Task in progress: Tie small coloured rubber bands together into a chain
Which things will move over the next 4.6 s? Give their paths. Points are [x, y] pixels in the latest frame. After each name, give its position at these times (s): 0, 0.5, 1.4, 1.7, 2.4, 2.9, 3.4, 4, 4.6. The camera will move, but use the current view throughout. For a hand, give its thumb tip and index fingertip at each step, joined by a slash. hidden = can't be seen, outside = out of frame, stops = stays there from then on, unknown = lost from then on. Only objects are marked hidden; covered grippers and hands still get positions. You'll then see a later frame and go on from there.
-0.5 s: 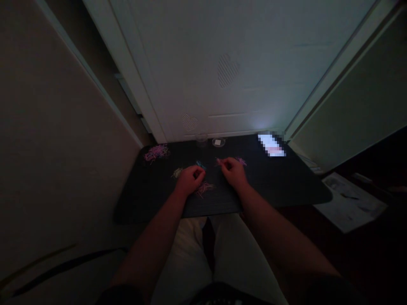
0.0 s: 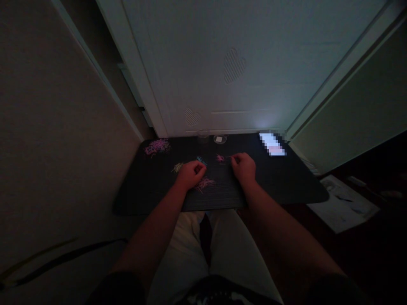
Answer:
left hand: [205, 169]/[204, 170] [206, 169]/[205, 170] [202, 165]/[204, 168] [207, 186]/[203, 175] [207, 186]/[206, 179] [212, 181]/[213, 180] [208, 175]/[208, 175] [207, 178]/[208, 175] [211, 180]/[211, 177]
right hand: [232, 158]/[231, 159] [221, 164]/[226, 157] [219, 173]/[217, 173] [216, 185]/[215, 184] [218, 181]/[217, 181] [217, 181]/[216, 182] [218, 180]/[216, 180] [220, 180]/[216, 178] [215, 179]/[214, 177]

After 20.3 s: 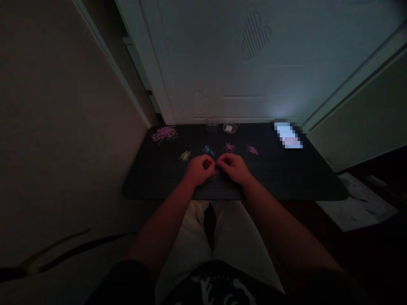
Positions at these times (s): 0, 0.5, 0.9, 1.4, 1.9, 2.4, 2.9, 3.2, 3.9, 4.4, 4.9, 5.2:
left hand: [213, 165]/[213, 166] [213, 165]/[213, 166] [213, 165]/[213, 165] [213, 165]/[212, 166] [207, 161]/[206, 162] [182, 156]/[182, 154] [179, 154]/[179, 151] [204, 162]/[205, 159] [209, 158]/[211, 158] [211, 168]/[211, 166] stops
right hand: [218, 163]/[218, 164] [218, 163]/[217, 164] [223, 163]/[225, 160] [216, 165]/[217, 163] [222, 159]/[223, 160] [219, 168]/[212, 166] [216, 170]/[214, 170] [215, 167]/[213, 168] [217, 165]/[215, 166] [217, 164]/[215, 165] stops

